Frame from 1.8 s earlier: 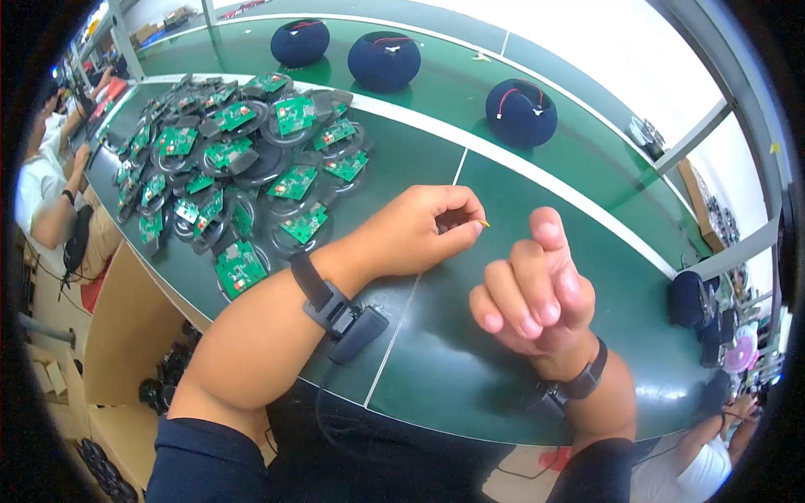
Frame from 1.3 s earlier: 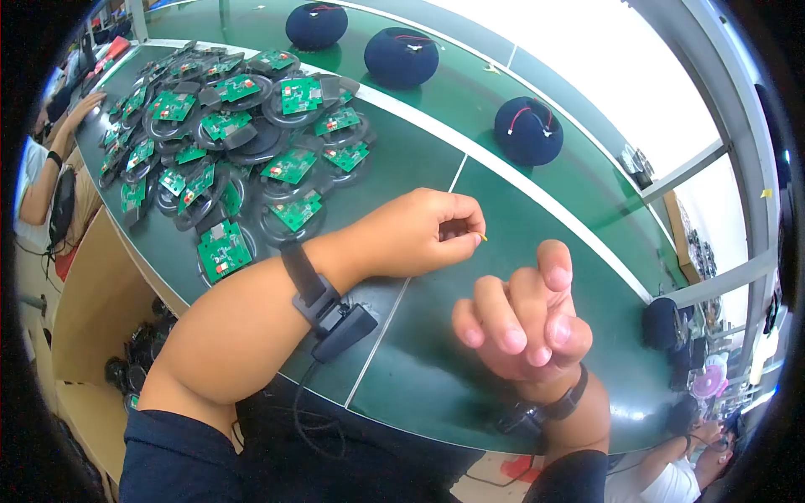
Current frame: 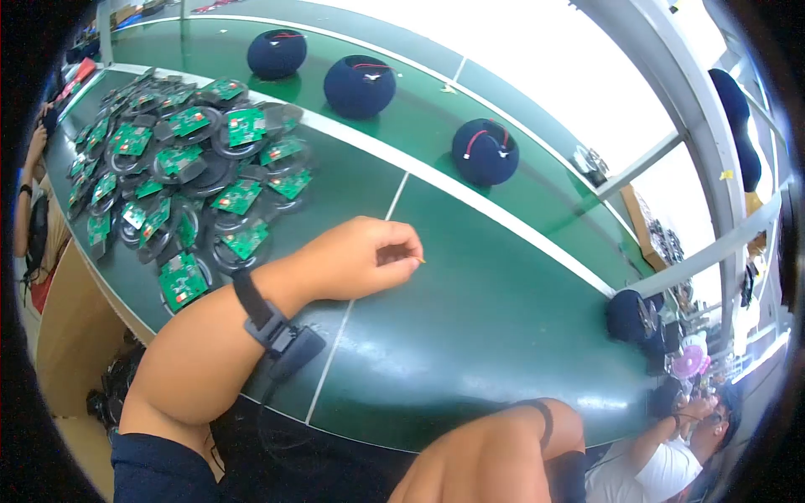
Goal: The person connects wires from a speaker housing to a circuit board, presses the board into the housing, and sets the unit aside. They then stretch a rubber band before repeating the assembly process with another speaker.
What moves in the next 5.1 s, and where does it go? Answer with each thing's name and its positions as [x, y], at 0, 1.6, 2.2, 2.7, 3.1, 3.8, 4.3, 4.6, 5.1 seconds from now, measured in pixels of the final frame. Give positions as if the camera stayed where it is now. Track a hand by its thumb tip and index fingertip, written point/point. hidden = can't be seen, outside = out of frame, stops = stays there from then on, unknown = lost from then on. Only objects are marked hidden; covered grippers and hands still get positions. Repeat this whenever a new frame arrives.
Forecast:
navy round speaker housing: [484, 152] [484, 152] [484, 152] [484, 152] [484, 152] [507, 174] [449, 190] stops
navy round speaker housing: [360, 87] [360, 87] [360, 87] [360, 87] [360, 87] [360, 87] [360, 87] [399, 103] [517, 162]
yellow rubber band: [423, 262] [417, 265] [415, 265] hidden hidden hidden [342, 197] stops
left hand: [414, 271]/[413, 264] [413, 273]/[411, 268] [413, 272]/[412, 268] [408, 248]/[404, 245] [373, 190]/[363, 160] [392, 198]/[386, 198] [395, 186]/[387, 179] [384, 183]/[378, 175] [393, 187]/[386, 181]
right hand: outside outside [614, 420]/[609, 385] [576, 392]/[573, 347] [529, 185]/[534, 171] [502, 196]/[526, 171] [403, 139]/[422, 102] [396, 124]/[419, 98] [515, 184]/[533, 153]

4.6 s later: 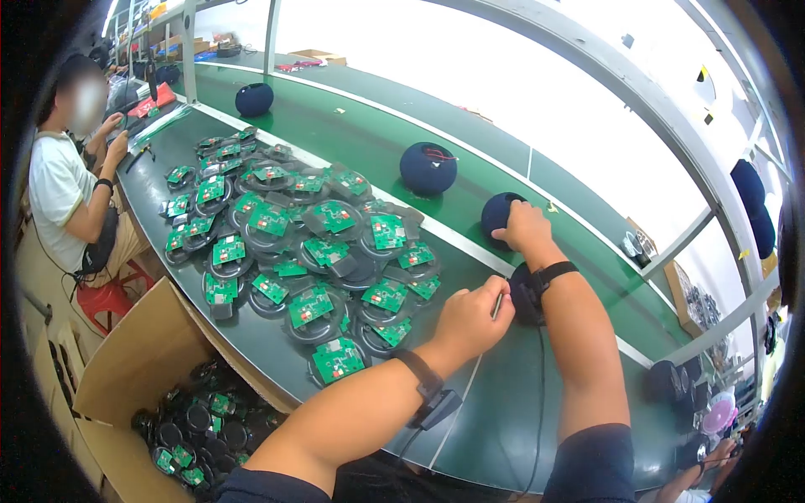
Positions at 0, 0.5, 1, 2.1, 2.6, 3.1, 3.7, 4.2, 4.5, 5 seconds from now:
navy round speaker housing: [503, 220] [586, 271] [585, 322] stops
navy round speaker housing: [428, 169] [428, 169] [428, 169] [519, 199] [548, 395] [543, 404] [540, 419] [538, 418] [553, 420] [550, 416]
green circuit board on black disc: [424, 287] [424, 287] [424, 287] [424, 287] hidden hidden [484, 332] [526, 352] [500, 418] [511, 405]
left hand: [509, 299]/[504, 293] [510, 300]/[504, 293] [510, 298]/[504, 293] [494, 277]/[486, 269] [440, 279]/[441, 247] [500, 297]/[508, 289] [483, 332]/[471, 299] [531, 341]/[538, 313] [520, 421]/[539, 401] [526, 404]/[540, 380]
right hand: [497, 235]/[515, 212] [583, 287]/[597, 261] [550, 248]/[567, 233] [515, 232]/[546, 192] [513, 416]/[554, 383] [527, 435]/[571, 396] [556, 419]/[544, 410] [554, 410]/[552, 403] stops

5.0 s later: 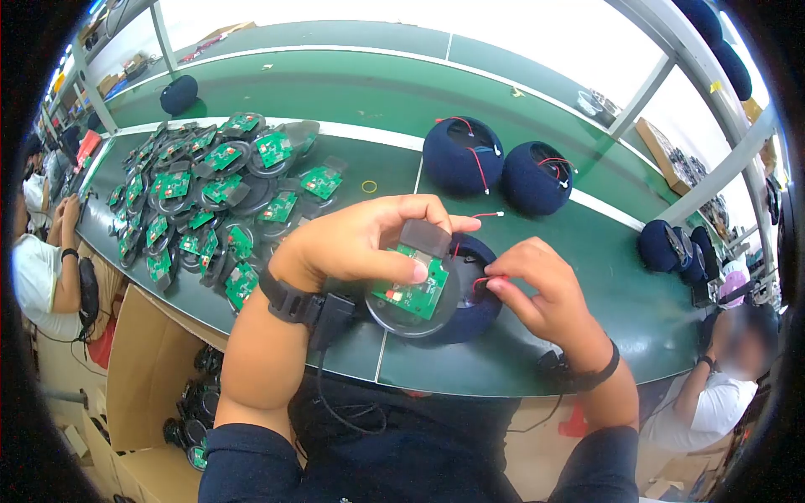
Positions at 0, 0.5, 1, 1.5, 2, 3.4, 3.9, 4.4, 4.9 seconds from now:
navy round speaker housing: [463, 292] [449, 291] [480, 281] [501, 284] [504, 294] [499, 294] [500, 295] [500, 298] [492, 300]
green circuit board on black disc: [413, 287] [432, 237] [453, 230] [430, 263] [433, 292] [445, 295] [446, 295] [448, 298] [415, 293]
left hand: [427, 280]/[443, 245] [442, 221]/[441, 191] [449, 220]/[420, 201] [433, 250]/[396, 223] [448, 296]/[402, 277] [476, 312]/[420, 292] [459, 307]/[412, 286] [461, 309]/[412, 290] [414, 307]/[377, 284]
right hand: [489, 290]/[493, 274] [469, 279]/[475, 259] [478, 296]/[474, 273] [491, 291]/[485, 279] [490, 312]/[486, 306] [484, 319]/[483, 312] [486, 320]/[486, 310] [483, 322]/[485, 312] [505, 311]/[503, 278]

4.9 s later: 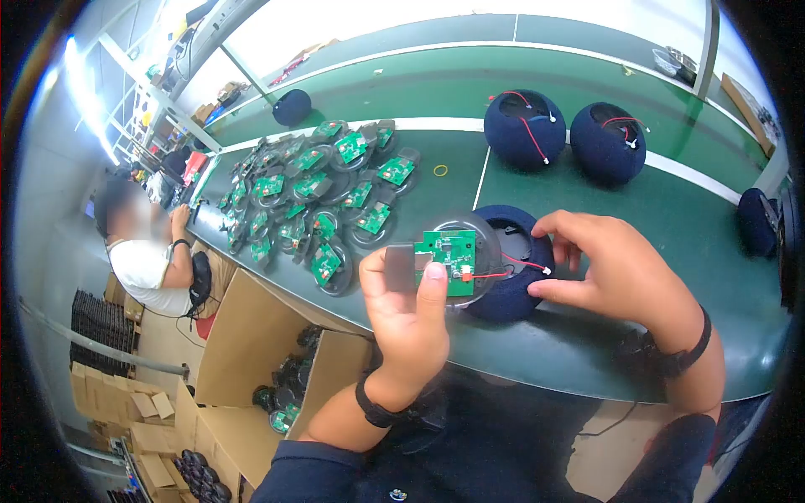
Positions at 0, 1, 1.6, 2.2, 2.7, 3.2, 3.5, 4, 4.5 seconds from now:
navy round speaker housing: [504, 264] [500, 266] [513, 267] [519, 270] [520, 269] [518, 268] stops
green circuit board on black disc: [450, 262] [461, 262] [474, 256] [492, 243] [493, 240] [497, 240] [501, 242] [484, 233] [478, 229]
left hand: [435, 271]/[403, 249] [448, 277]/[410, 249] [460, 272]/[419, 246] [476, 260]/[438, 222] [482, 255]/[445, 215] [486, 252]/[448, 216] [487, 253]/[452, 213] [472, 240]/[440, 208] [457, 231]/[438, 202]
right hand: [545, 285]/[546, 248] [522, 256]/[513, 240] [517, 279]/[513, 264] [522, 269]/[524, 256] [521, 268]/[524, 257] [523, 263]/[523, 256] [520, 270]/[523, 259] [518, 258]/[513, 250] [521, 258]/[515, 246]

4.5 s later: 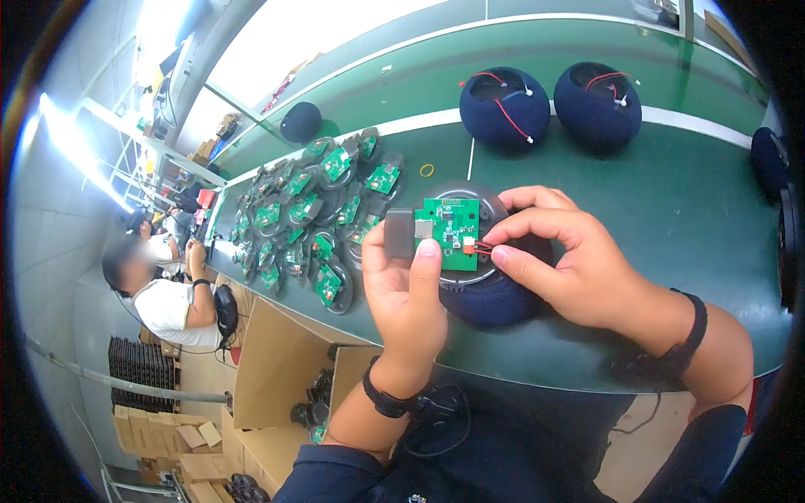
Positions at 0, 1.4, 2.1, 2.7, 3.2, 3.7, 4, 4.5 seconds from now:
navy round speaker housing: [496, 270] [477, 299] [491, 298] [485, 300] [488, 315] [483, 305] [474, 313] [450, 287]
green circuit board on black disc: [452, 234] [471, 281] [498, 271] [501, 263] [490, 283] [487, 267] [473, 284] [440, 265]
left hand: [426, 242]/[405, 213] [475, 241]/[458, 222] [487, 229]/[473, 221] [485, 214]/[472, 203] [488, 241]/[471, 238] [481, 229]/[465, 210] [478, 233]/[469, 224] [344, 129]/[353, 130]
right hand: [501, 260]/[496, 247] [492, 316]/[488, 211] [488, 307]/[512, 148] [483, 320]/[510, 152] [487, 305]/[510, 154] [485, 316]/[506, 159] [490, 308]/[490, 210] [480, 302]/[493, 210]

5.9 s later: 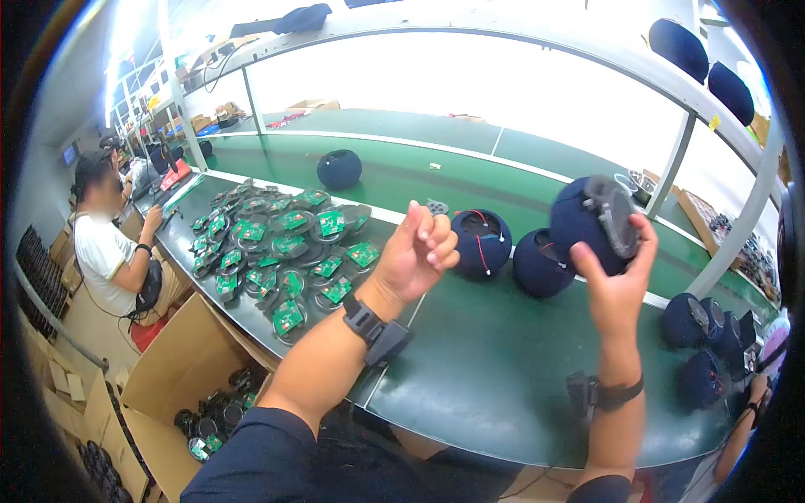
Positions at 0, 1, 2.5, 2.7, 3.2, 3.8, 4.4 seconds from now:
navy round speaker housing: [542, 263] [542, 263] [507, 334] [503, 332] [489, 346] [480, 353] [451, 364]
navy round speaker housing: [591, 226] [610, 242] [595, 255] stops
green circuit board on black disc: [613, 216] [615, 227] [598, 240] stops
green circuit board on black disc: [288, 318] [288, 318] [288, 318] [288, 318] [296, 316] [348, 352] [369, 384]
left hand: [408, 200]/[420, 238] [435, 228]/[445, 246] [344, 347]/[343, 343] [325, 344]/[319, 332] [308, 336]/[296, 311] [353, 356]/[336, 314] [366, 358]/[361, 339]
right hand: [576, 248]/[629, 214] [606, 239]/[623, 215] [521, 306]/[536, 313] [516, 334]/[520, 330] [502, 360]/[500, 350] [490, 360]/[489, 350] [458, 377]/[469, 369]

